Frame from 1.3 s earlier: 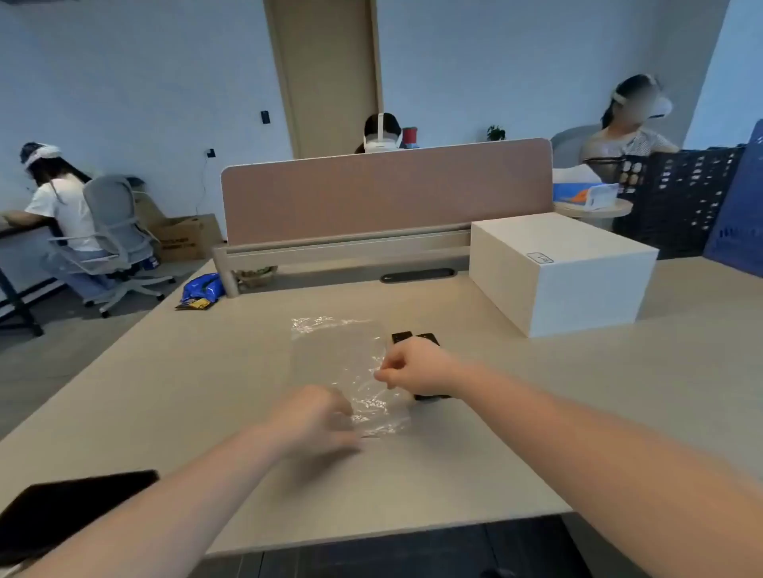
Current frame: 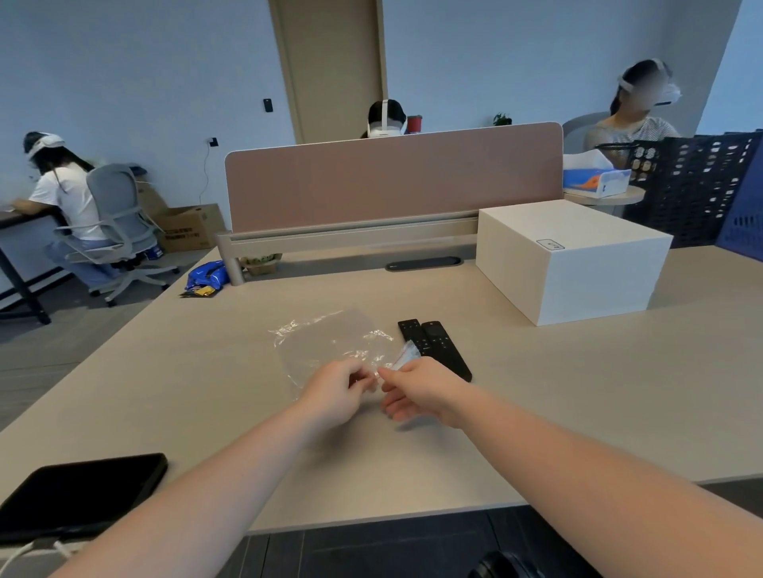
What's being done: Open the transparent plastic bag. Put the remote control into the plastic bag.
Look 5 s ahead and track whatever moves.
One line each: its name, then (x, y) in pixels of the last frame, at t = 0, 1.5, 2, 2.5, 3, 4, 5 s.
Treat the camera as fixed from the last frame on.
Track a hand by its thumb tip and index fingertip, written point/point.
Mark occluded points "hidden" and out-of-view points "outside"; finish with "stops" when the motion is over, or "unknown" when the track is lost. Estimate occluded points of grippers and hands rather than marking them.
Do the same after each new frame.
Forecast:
transparent plastic zip bag: (340, 353) (315, 373) (316, 373) (323, 374) (324, 367) (358, 356) (324, 330)
black remote control with number keys: (417, 341) (417, 341) (417, 341) (417, 341) (417, 341) (416, 346) (379, 357)
left hand: (370, 380)/(374, 390) (386, 389)/(376, 376) (387, 385)/(392, 377) (385, 380)/(393, 386) (375, 377)/(376, 391) (331, 366)/(356, 342) (328, 363)/(340, 320)
right hand: (376, 369)/(381, 393) (379, 380)/(377, 385) (379, 373)/(374, 384) (381, 374)/(381, 379) (380, 370)/(385, 376) (409, 370)/(431, 363) (404, 371)/(420, 368)

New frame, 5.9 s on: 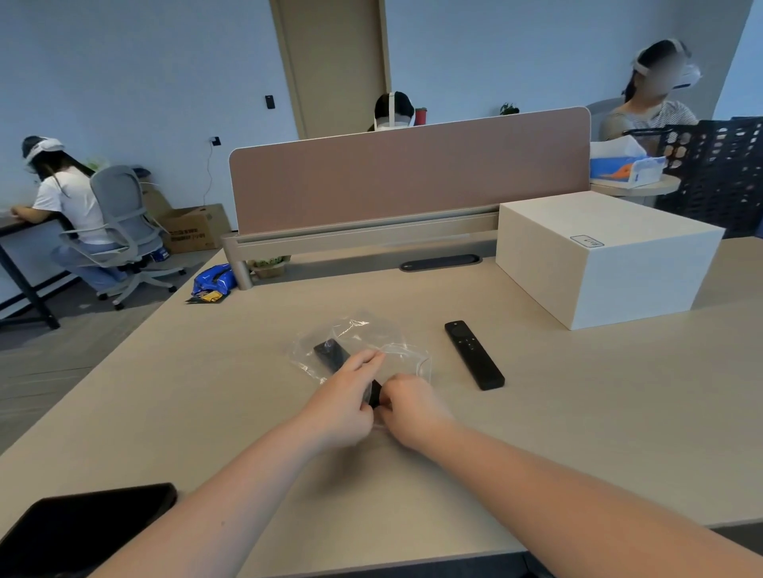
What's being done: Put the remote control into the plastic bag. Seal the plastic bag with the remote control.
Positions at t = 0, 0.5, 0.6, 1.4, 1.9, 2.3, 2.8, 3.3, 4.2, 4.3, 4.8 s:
black remote control with number keys: (347, 369) (340, 358) (340, 358) (340, 358) (340, 358) (340, 358) (340, 358) (340, 358) (337, 361) stops
slim black remote control: (475, 354) (475, 354) (475, 354) (435, 358) (401, 366) (373, 353) (372, 346) (372, 346) (366, 349) stops
left hand: (358, 398)/(384, 349) (354, 399)/(380, 350) (354, 397)/(380, 349) (361, 387)/(375, 345) (362, 391)/(385, 344) (354, 392)/(378, 348) (358, 403)/(396, 366) (343, 405)/(348, 403) (334, 405)/(331, 409) (329, 404)/(327, 408) (327, 403)/(328, 410)
right hand: (384, 400)/(387, 407) (390, 384)/(388, 392) (422, 363)/(417, 362) (464, 377)/(457, 359) (402, 377)/(412, 363) (390, 425)/(407, 402) (413, 357)/(424, 353) (429, 362)/(441, 371) (356, 399)/(363, 402) (356, 399)/(360, 402) (339, 398)/(351, 409)

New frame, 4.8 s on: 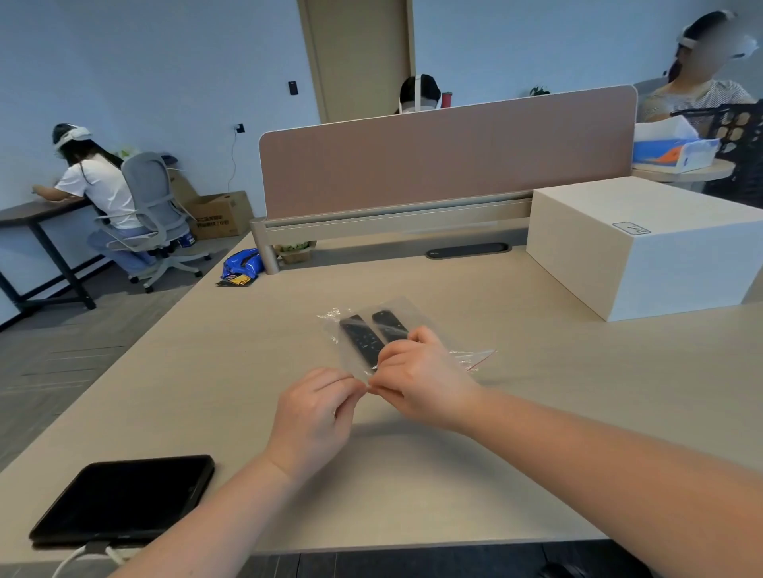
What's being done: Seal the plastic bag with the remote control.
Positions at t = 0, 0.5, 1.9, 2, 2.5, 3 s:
transparent plastic zip bag: (393, 346) (394, 345) (410, 373) (413, 371) (459, 334) (505, 296)
black remote control with number keys: (366, 343) (369, 346) (375, 347) (376, 346) (436, 312) (496, 278)
slim black remote control: (396, 333) (398, 334) (405, 337) (406, 336) (459, 309) (517, 278)
left hand: (359, 385)/(360, 393) (367, 387)/(366, 398) (372, 351)/(338, 333) (386, 360)/(353, 330) (451, 331)/(420, 296) (509, 291)/(486, 264)
right hand: (371, 380)/(382, 392) (407, 374)/(413, 387) (452, 331)/(466, 316) (445, 340)/(456, 318) (506, 312)/(499, 288) (565, 278)/(556, 259)

